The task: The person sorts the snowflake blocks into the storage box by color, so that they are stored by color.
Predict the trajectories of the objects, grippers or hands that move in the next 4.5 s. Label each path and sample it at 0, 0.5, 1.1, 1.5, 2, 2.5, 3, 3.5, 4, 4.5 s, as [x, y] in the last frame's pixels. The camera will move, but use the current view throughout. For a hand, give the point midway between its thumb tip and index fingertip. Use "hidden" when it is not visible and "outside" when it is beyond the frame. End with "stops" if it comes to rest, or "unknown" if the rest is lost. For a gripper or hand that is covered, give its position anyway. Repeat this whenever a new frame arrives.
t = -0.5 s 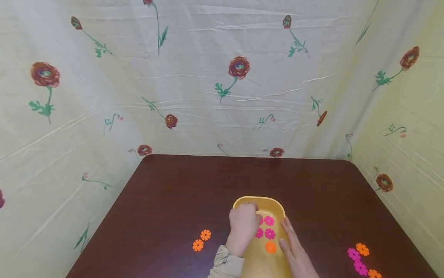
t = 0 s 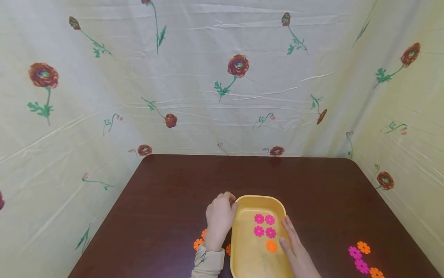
orange snowflake block: [205, 234] [205, 234] [205, 234] [205, 234] [207, 233] [207, 231] [210, 224] [217, 218] [245, 216] [262, 224]
left hand: [229, 200] [215, 216] [207, 229] [203, 232] [201, 233] [202, 231] [204, 224] [210, 214] [236, 210] [250, 217]

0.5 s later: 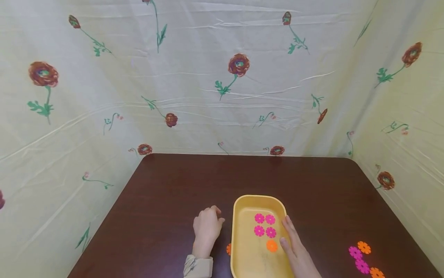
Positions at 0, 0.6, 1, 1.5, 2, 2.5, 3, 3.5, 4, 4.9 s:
orange snowflake block: [206, 233] [206, 233] [206, 233] [207, 233] [208, 230] [210, 224] [217, 218] [245, 216] [262, 224] [261, 242]
left hand: [215, 215] [207, 229] [203, 232] [202, 232] [202, 231] [204, 224] [210, 214] [236, 210] [251, 217] [253, 233]

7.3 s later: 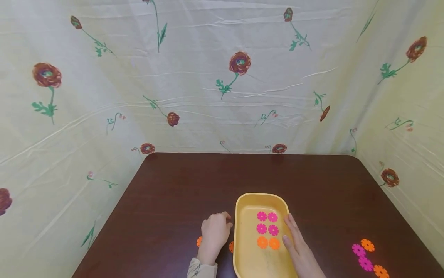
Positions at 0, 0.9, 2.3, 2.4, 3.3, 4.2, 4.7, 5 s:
orange snowflake block: [232, 247] [232, 247] [230, 241] [228, 236] [240, 214] [274, 229] [278, 246] [279, 253]
left hand: [224, 220] [225, 239] [221, 238] [221, 236] [231, 212] [264, 226] [270, 240] [270, 247]

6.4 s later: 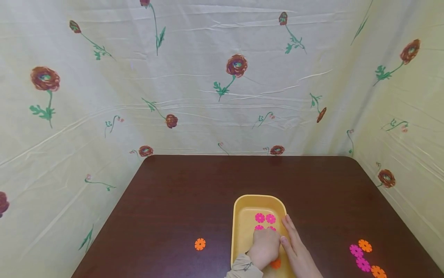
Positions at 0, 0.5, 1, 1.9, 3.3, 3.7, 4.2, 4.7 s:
left hand: [269, 249] [266, 243] [254, 227] [228, 215] [202, 234] [200, 241] [197, 241] [196, 245]

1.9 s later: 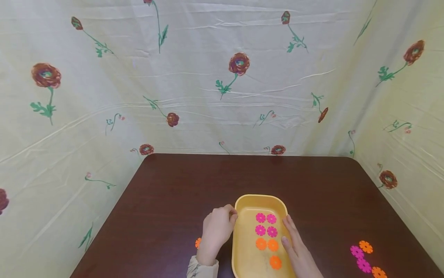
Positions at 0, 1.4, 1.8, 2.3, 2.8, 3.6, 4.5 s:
left hand: [229, 214] [202, 233] [200, 240] [197, 240] [197, 244] [201, 242] unknown

